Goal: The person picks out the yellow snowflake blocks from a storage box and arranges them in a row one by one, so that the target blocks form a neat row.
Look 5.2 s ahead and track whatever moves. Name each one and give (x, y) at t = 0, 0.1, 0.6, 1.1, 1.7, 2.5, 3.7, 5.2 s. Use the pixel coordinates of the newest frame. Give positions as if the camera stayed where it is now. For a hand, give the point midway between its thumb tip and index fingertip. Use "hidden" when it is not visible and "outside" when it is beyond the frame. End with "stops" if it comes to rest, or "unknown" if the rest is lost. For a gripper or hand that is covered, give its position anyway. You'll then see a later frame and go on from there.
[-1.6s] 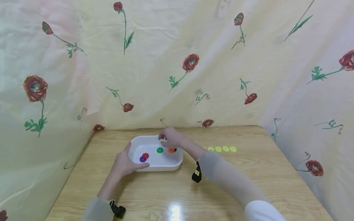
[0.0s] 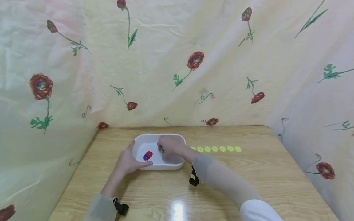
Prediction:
yellow snowflake block: hidden (163, 151) (164, 152) (162, 151) (166, 142) (187, 131) (207, 131) (230, 138)
right hand: (168, 153) (169, 152) (170, 153) (167, 153) (170, 144) (191, 131) (211, 132) (234, 139)

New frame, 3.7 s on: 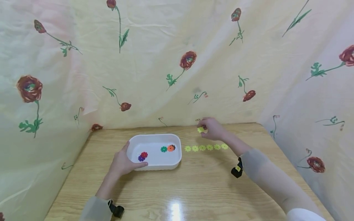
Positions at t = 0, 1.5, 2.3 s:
yellow snowflake block: (201, 130) (224, 136) (232, 139)
right hand: (205, 130) (228, 137) (236, 140)

